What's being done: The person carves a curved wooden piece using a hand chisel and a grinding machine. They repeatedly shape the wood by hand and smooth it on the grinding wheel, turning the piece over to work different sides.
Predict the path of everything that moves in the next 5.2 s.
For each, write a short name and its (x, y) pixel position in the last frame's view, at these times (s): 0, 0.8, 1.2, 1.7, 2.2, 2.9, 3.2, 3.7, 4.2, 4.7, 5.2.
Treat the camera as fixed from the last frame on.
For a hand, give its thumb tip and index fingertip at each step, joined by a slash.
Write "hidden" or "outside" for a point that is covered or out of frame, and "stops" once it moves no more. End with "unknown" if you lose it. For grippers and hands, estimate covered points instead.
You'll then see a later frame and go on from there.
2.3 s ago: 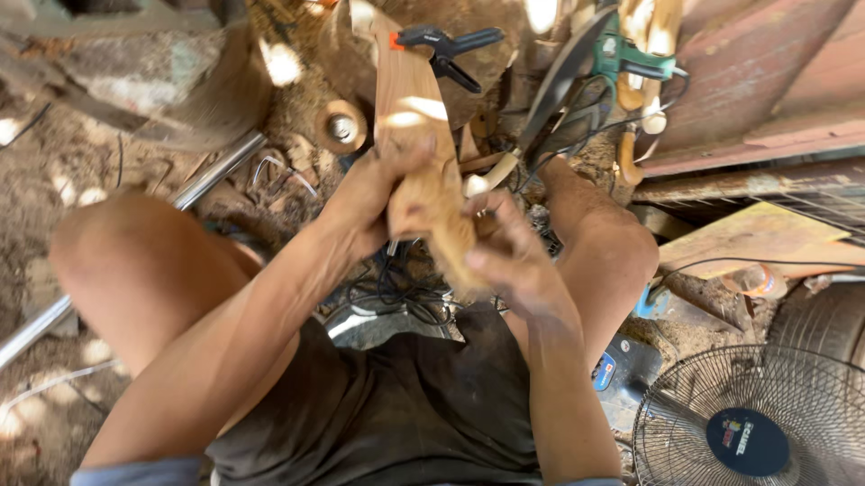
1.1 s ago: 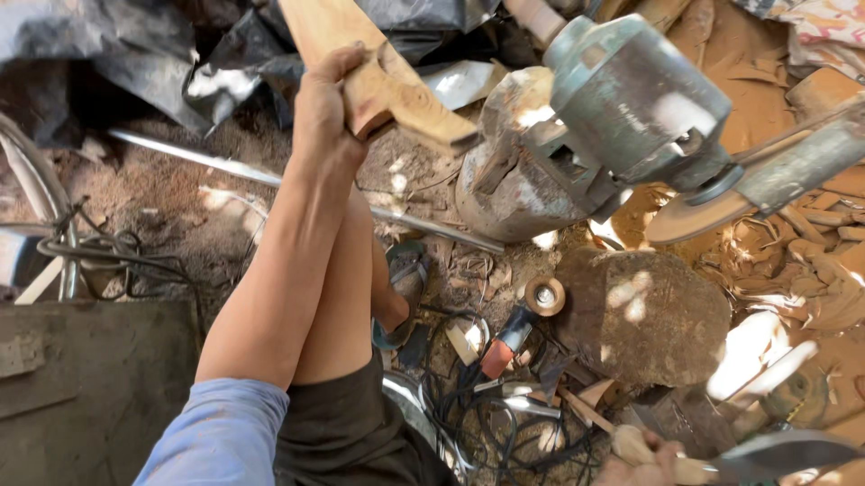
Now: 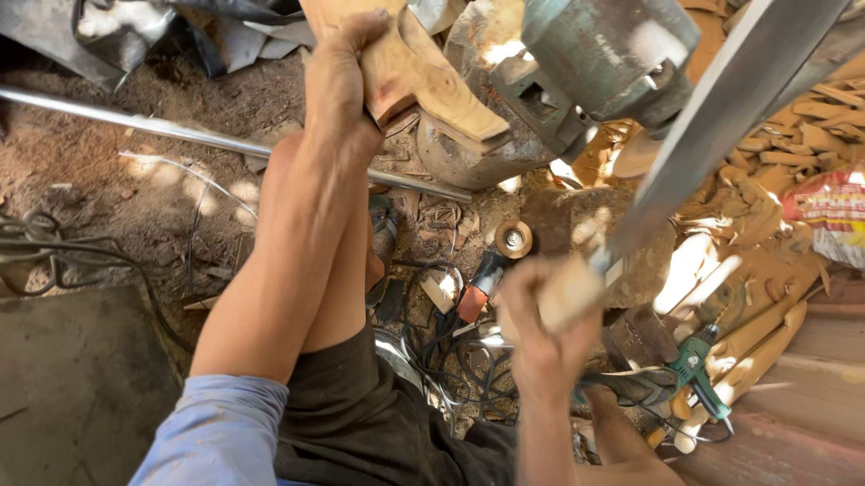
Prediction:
curved wooden sheath half with reddish knot: (378, 40) (399, 4) (404, 10) (371, 12) (351, 9) (362, 10) (369, 18) (424, 31) (443, 56) (425, 30) (435, 37)
large curved knife with wooden handle: (689, 155) (555, 1) (562, 7) (553, 137) (469, 220) (463, 223) (453, 220) (477, 164) (484, 163) (470, 154) (478, 158)
left hand: (375, 22)/(384, 23) (414, 29)/(435, 34) (422, 34)/(441, 38) outside outside outside outside (455, 66)/(432, 40) (468, 88)/(442, 65) (447, 58)/(433, 44) (457, 76)/(438, 59)
right hand: (515, 290)/(537, 276) (421, 155)/(457, 118) (423, 152)/(468, 118) (497, 308)/(530, 298) (529, 378)/(546, 350) (541, 380)/(552, 349) (528, 369)/(543, 335) (470, 254)/(499, 221) (472, 269)/(502, 244) (468, 278)/(499, 249) (466, 266)/(499, 234)

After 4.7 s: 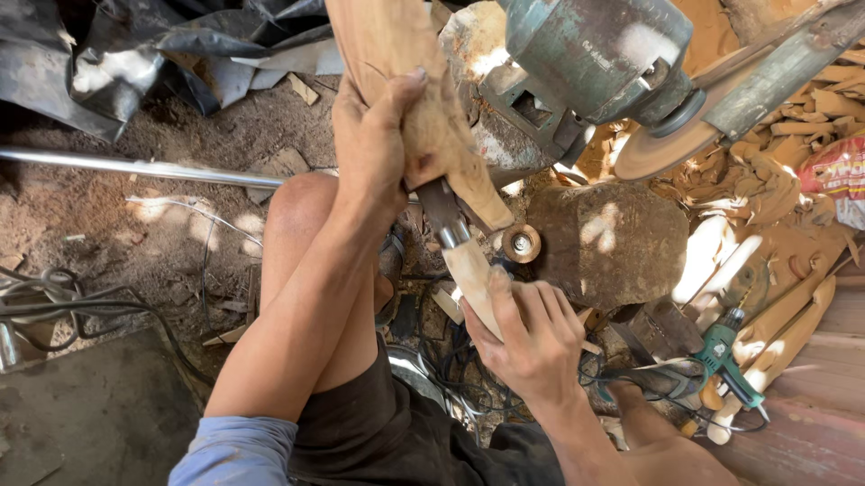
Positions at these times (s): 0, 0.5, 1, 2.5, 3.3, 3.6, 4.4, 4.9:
curved wooden sheath half with reddish knot: (392, 51) (403, 58) (418, 68) (409, 72) (407, 73) (413, 70) (800, 231) (709, 305)
large curved knife with wooden handle: (443, 216) (453, 212) (463, 230) (448, 234) (452, 226) (466, 238) (674, 415) (608, 389)
black spring clamp with orange tips: hidden hidden hidden hidden (456, 20) (460, 13) outside (796, 328)
left hand: (419, 79)/(403, 63) (431, 96)/(410, 78) (454, 124)/(427, 97) (443, 110)/(426, 103) (443, 115)/(434, 103) (452, 119)/(433, 113) (737, 329)/(722, 288) (697, 348)/(681, 320)
right hand: (468, 300)/(495, 273) (464, 288)/(494, 256) (471, 288)/(499, 260) (467, 316)/(491, 285) (468, 306)/(500, 269) (474, 306)/(511, 278) (673, 365)/(680, 327) (557, 419)/(589, 415)

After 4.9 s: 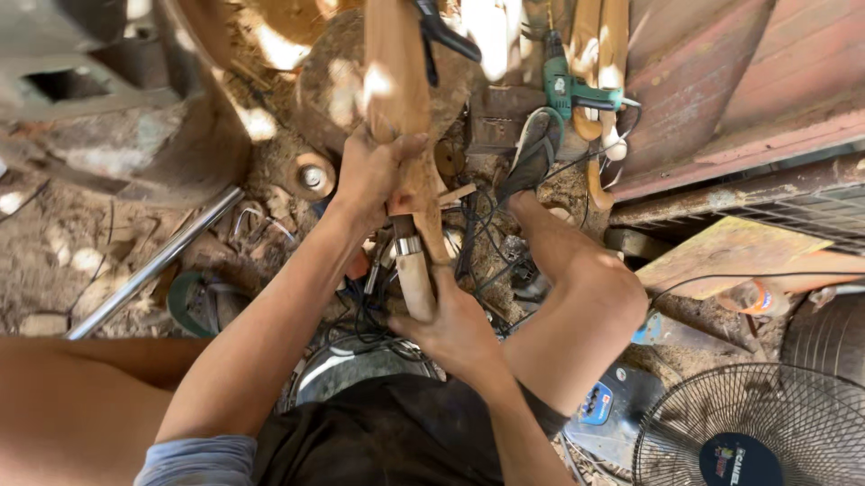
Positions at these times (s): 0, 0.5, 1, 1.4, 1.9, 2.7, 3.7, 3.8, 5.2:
curved wooden sheath half with reddish knot: (397, 81) outside outside outside (358, 190) (352, 145) (397, 150) (389, 138) (265, 101)
plain curved wooden sheath half: hidden hidden outside outside (324, 154) (367, 149) (184, 16) stops
large curved knife with wooden handle: (407, 243) (433, 186) (450, 139) (431, 153) (415, 171) stops
black spring clamp with orange tips: (435, 34) outside outside outside (415, 145) hidden (388, 212) stops
left hand: (424, 131)/(406, 115) outside outside (389, 17)/outside (317, 277)/(340, 251) (370, 210)/(336, 160) (191, 214)/(196, 209) (78, 140)/(72, 181) (257, 180)/(278, 165)
right hand: (396, 312)/(428, 270) (430, 346)/(451, 318) (424, 244)/(442, 236) (429, 206)/(431, 205) (389, 183)/(386, 175) (400, 175)/(402, 170) (416, 150)/(397, 124) (417, 130)/(393, 110) (287, 46)/(267, 67)

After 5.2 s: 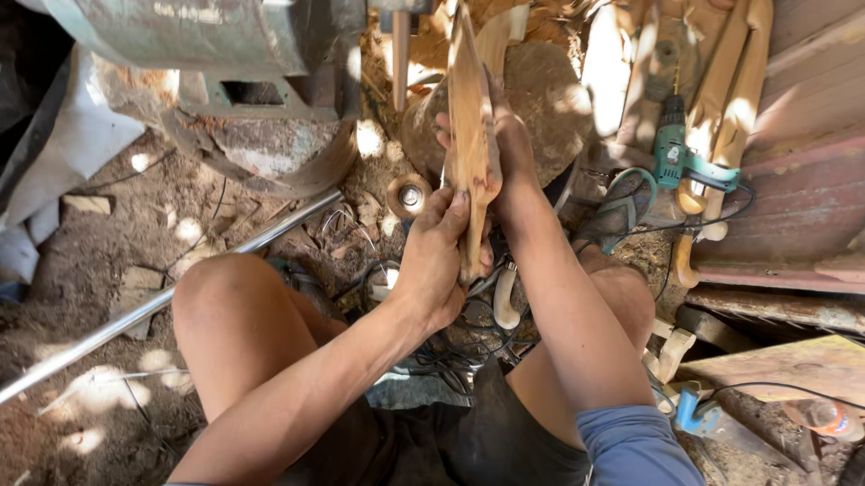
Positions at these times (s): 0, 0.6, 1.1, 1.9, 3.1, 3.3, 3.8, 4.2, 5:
curved wooden sheath half with reddish knot: (470, 128) (443, 119) (419, 109) (415, 109) (412, 118) (410, 132) (407, 142) (405, 179) (411, 226)
left hand: (456, 200)/(470, 188) (431, 169)/(450, 166) (400, 131)/(416, 136) (398, 129)/(412, 121) (403, 185)/(419, 189) (403, 200)/(418, 212) (401, 218)/(416, 225) (398, 260)/(413, 269) (402, 328)/(418, 341)
right hand: (502, 84)/(466, 93) (463, 59)/(434, 69) (435, 40)/(410, 46) (417, 37)/(406, 50) (423, 73)/(407, 78) (422, 92)/(409, 80) (424, 110)/(411, 98) (423, 157)/(403, 147) (429, 231)/(418, 198)

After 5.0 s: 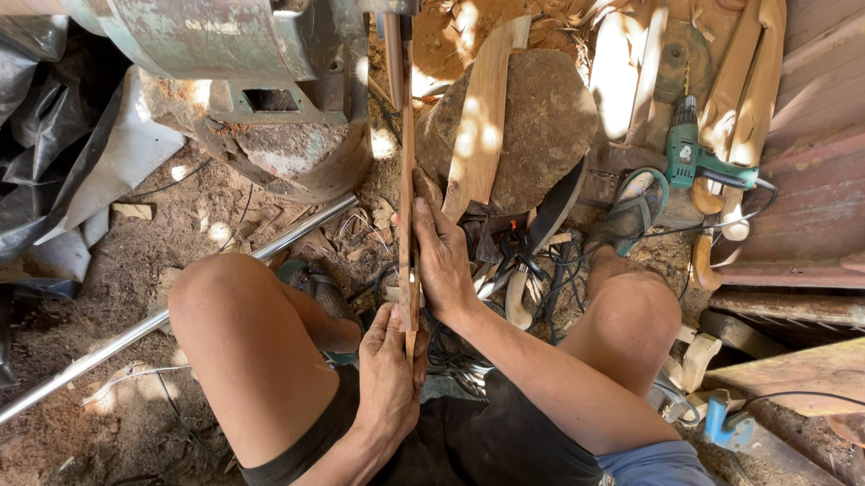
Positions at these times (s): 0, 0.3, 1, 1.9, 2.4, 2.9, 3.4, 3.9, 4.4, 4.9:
curved wooden sheath half with reddish knot: (407, 209) (444, 226) (483, 195) (418, 88) (415, 102) (411, 99) (404, 144) (411, 195) (415, 221) (467, 226)
left hand: (399, 306)/(415, 319) (413, 331)/(427, 330) (463, 256)/(486, 264) (404, 139)/(414, 136) (396, 131)/(404, 128) (396, 136)/(410, 140) (396, 218)/(409, 214) (403, 290)/(420, 290) (406, 321)/(424, 323) (411, 356)/(411, 347)
right hand: (423, 212)/(415, 185) (467, 214)/(434, 196) (507, 153)/(463, 157) (424, 14)/(406, 27) (412, 10)/(401, 31) (408, 18)/(403, 54) (418, 84)/(408, 82) (424, 148)/(419, 128) (427, 181)/(416, 166) (514, 193)/(475, 187)

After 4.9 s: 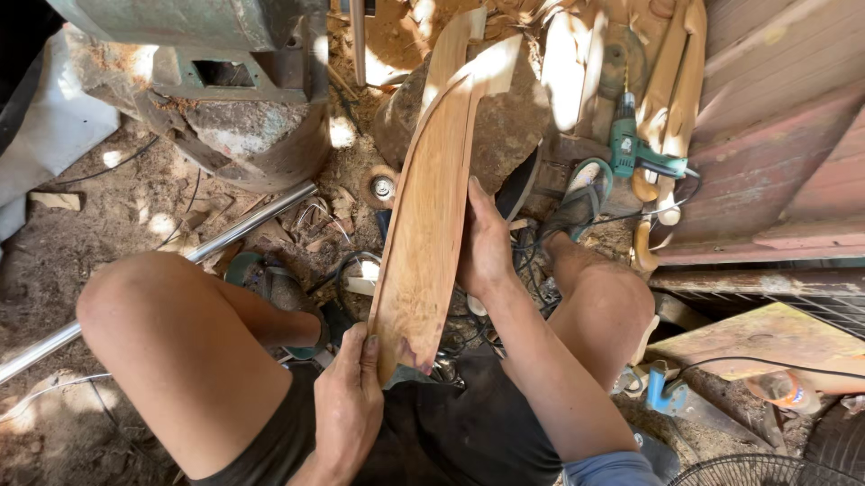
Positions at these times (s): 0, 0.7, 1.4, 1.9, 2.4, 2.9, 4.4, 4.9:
curved wooden sheath half with reddish knot: (430, 209) (505, 185) (474, 182) (451, 156) (409, 80) (382, 94) (384, 96) (377, 90)
left hand: (373, 341)/(373, 333) (425, 283)/(429, 262) (477, 270)/(498, 263) (451, 214)/(471, 209) (403, 168)/(416, 157) (365, 112)/(374, 101) (335, 93)/(371, 68) (333, 93)/(356, 77)
right hand: (476, 176)/(438, 171) (442, 199)/(450, 185) (445, 155)/(462, 141) (475, 149)/(453, 130) (418, 37)/(404, 49) (382, 22)/(368, 39) (384, 16)/(370, 19) (385, 24)/(372, 29)

